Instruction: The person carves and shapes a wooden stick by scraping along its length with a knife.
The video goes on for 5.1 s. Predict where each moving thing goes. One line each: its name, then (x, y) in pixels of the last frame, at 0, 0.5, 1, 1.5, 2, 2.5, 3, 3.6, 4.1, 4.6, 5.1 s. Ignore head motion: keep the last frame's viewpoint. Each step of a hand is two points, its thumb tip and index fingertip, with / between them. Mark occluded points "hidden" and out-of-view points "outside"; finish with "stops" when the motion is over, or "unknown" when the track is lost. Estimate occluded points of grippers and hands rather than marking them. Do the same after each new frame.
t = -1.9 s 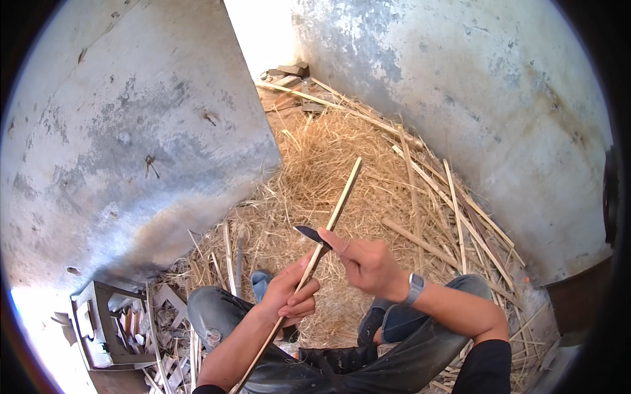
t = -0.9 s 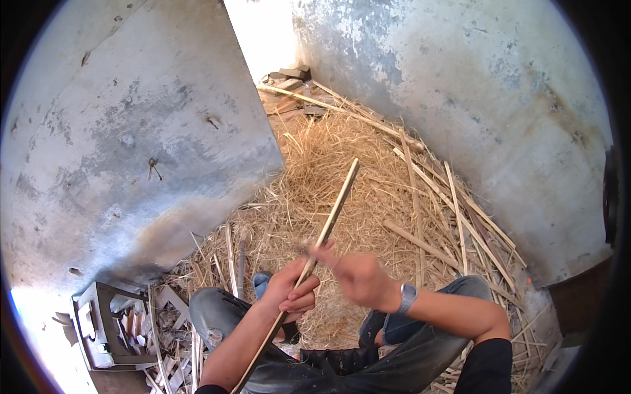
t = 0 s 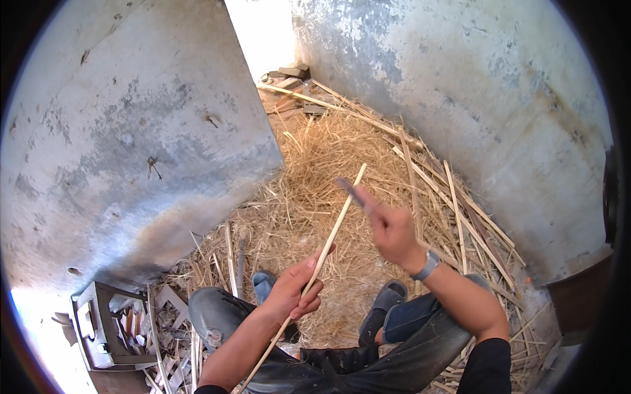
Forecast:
knife with pink handle: (360, 202) (328, 245) (374, 210) (378, 204) (331, 252) (348, 228) (334, 244) (361, 199) (320, 261) (323, 264) (366, 200)
left hand: (312, 259)/(332, 249) (310, 258)/(329, 249) (315, 259)/(336, 250) (320, 265)/(338, 255) (318, 262)/(332, 253) (334, 276)/(334, 264) (335, 277)/(333, 263) (335, 281)/(334, 259) (327, 282)/(331, 259) (326, 279)/(334, 259) (326, 285)/(330, 254)
right hand: (370, 213)/(358, 186) (345, 253)/(326, 234) (362, 225)/(368, 187) (360, 221)/(372, 181) (340, 259)/(329, 235) (355, 238)/(344, 216) (345, 256)/(328, 232) (367, 208)/(358, 186) (333, 270)/(314, 250) (336, 265)/(319, 243) (370, 208)/(362, 186)

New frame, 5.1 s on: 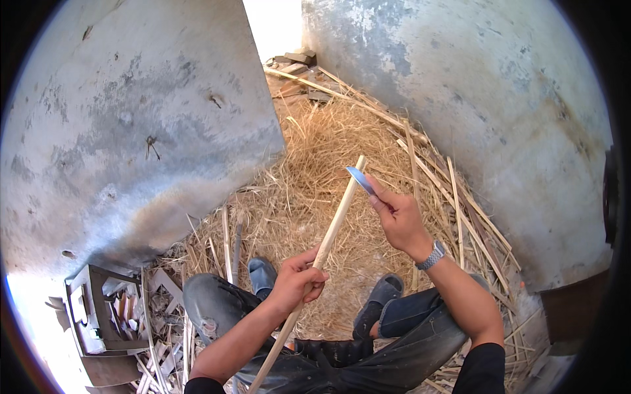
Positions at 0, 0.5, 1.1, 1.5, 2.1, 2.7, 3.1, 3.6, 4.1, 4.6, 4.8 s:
knife with pink handle: (370, 190) (362, 194) (331, 238) (347, 209) (321, 245) (362, 197) (375, 187) (344, 220) (338, 217) (369, 188) (330, 248)
right hand: (373, 199)/(367, 176) (367, 202)/(361, 179) (338, 247)/(325, 223) (354, 219)/(343, 196) (327, 255)/(313, 231) (368, 210)/(361, 185) (382, 201)/(375, 169) (352, 231)/(339, 205) (347, 233)/(335, 201) (366, 211)/(362, 179) (340, 256)/(328, 227)

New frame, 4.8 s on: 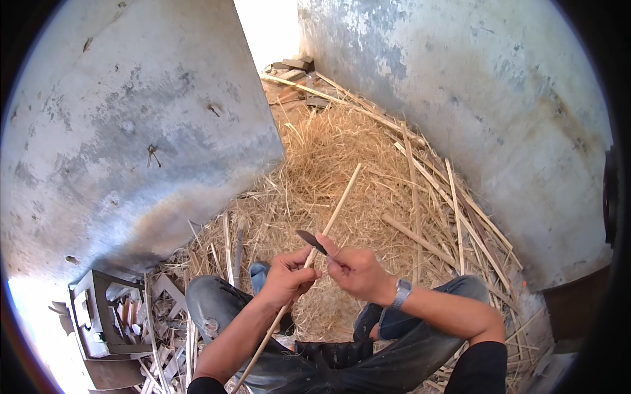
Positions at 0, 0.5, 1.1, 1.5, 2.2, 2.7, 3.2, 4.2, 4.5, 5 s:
long bamboo strip: (301, 283) (300, 287) (305, 277) (309, 270) (296, 268) (350, 370) (355, 350) (340, 323) (343, 321) (338, 329)
knife with pink handle: (323, 250) (334, 213) (342, 240) (337, 242) (349, 276) (489, 307) (463, 281) (408, 243) (407, 248) (405, 260)
left hand: (322, 273)/(322, 241) (322, 273)/(324, 244) (332, 267)/(326, 236) (333, 260)/(323, 237) (316, 245)/(308, 224) (359, 352)/(366, 319) (351, 334)/(353, 325) (329, 304)/(328, 305) (328, 303)/(323, 296) (324, 287)/(320, 288)
right hand: (333, 258)/(321, 230) (340, 241)/(328, 212) (337, 255)/(333, 218) (334, 254)/(330, 224) (350, 286)/(346, 250) (460, 333)/(485, 269) (425, 293)/(433, 280) (386, 247)/(392, 234) (388, 251)/(398, 231) (384, 266)/(385, 264)

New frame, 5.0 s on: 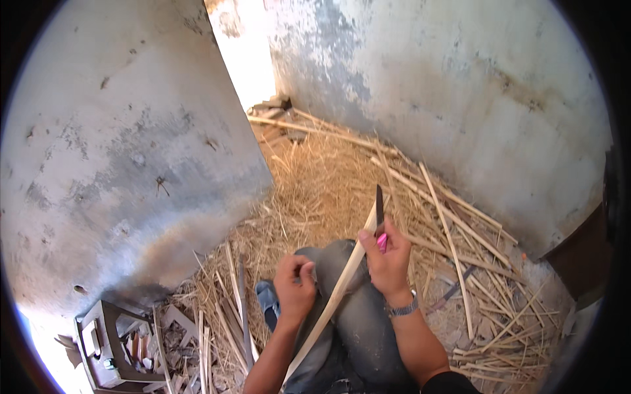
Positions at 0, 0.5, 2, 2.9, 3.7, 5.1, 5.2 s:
long bamboo strip: (337, 295) (338, 295) (297, 312) (333, 313) (340, 315) (335, 324) (336, 325)
knife with pink handle: (381, 225) (390, 215) (385, 250) (365, 251) (360, 263) (376, 238) (372, 244)
left hand: (320, 266)/(317, 268) (330, 328)/(337, 319) (302, 338)/(311, 337) (337, 338)/(347, 339) (339, 347)/(347, 346) (321, 336)/(327, 356) (322, 335)/(328, 356)
right hand: (363, 231)/(365, 232) (381, 220)/(378, 210) (393, 249)/(395, 248) (374, 272)/(353, 262) (375, 265)/(355, 257) (379, 257)/(358, 253) (382, 251)/(363, 246)

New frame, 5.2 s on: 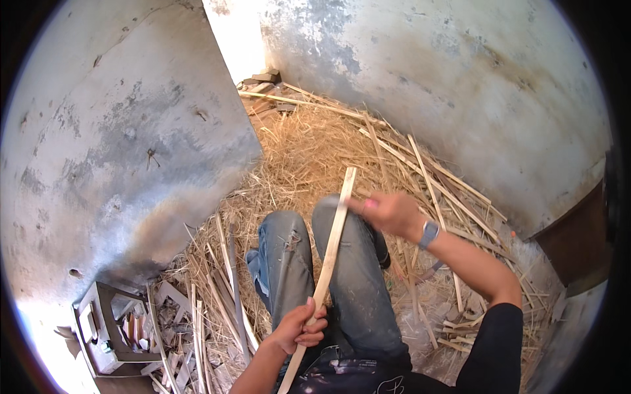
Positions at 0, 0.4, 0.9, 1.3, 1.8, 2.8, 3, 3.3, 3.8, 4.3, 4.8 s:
long bamboo strip: (322, 286) (323, 283) (321, 285) (322, 282) (317, 281) (551, 175) (536, 192) (428, 225) (402, 149) (351, 295) (341, 285)
knife with pink handle: (355, 203) (348, 204) (337, 224) (351, 179) (357, 177) (584, 150) (562, 197) (435, 294) (447, 266) (418, 253) (439, 198)
left hand: (308, 297)/(315, 319) (311, 295)/(320, 317) (309, 299)/(319, 321) (309, 299)/(320, 321) (305, 301)/(316, 323) (204, 269)/(197, 262) (206, 266)/(202, 260) (201, 278)/(197, 273) (237, 272)/(230, 261) (246, 305)/(230, 286) (228, 358)/(233, 350)
right hand: (366, 210)/(346, 205) (363, 203)/(346, 199) (357, 213)/(339, 211) (366, 184)/(347, 181) (369, 191)/(353, 182) (577, 130)/(567, 131) (580, 187)/(563, 194) (427, 284)/(430, 291) (430, 271)/(436, 283) (406, 246)/(418, 253) (431, 187)/(433, 191)

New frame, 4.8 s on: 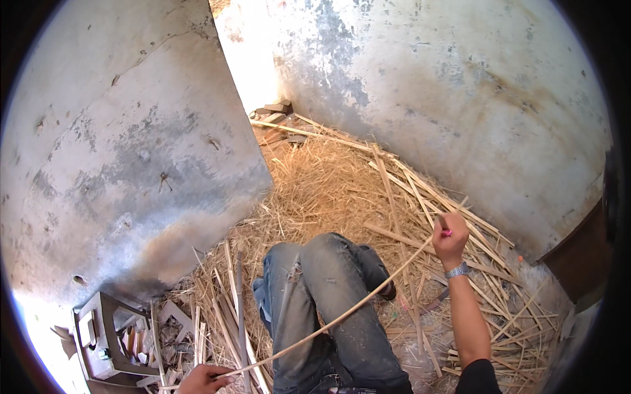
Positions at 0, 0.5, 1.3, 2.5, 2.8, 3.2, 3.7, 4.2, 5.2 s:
long bamboo strip: (345, 315) (347, 261) (349, 244) (350, 230) (348, 233) (335, 255) (332, 246) (342, 237) (335, 261)
knife with pink handle: (445, 230) (395, 219) (342, 280) (338, 267) (372, 195) (353, 203) (333, 271) (333, 271) (343, 241)
left hand: (229, 379)/(234, 371) (275, 364)/(273, 355) (292, 343)/(293, 338) (301, 328)/(304, 329) (290, 339)/(299, 352) (285, 353)/(284, 373) (301, 334)/(295, 353) (293, 343)/(301, 353) (278, 360)/(277, 373)
right hand: (437, 219)/(439, 223) (399, 217)/(401, 230) (346, 278)/(358, 285) (343, 265)/(353, 275) (373, 194)/(377, 205) (359, 203)/(365, 217) (336, 271)/(349, 280) (336, 271)/(348, 279) (348, 242)/(358, 253)

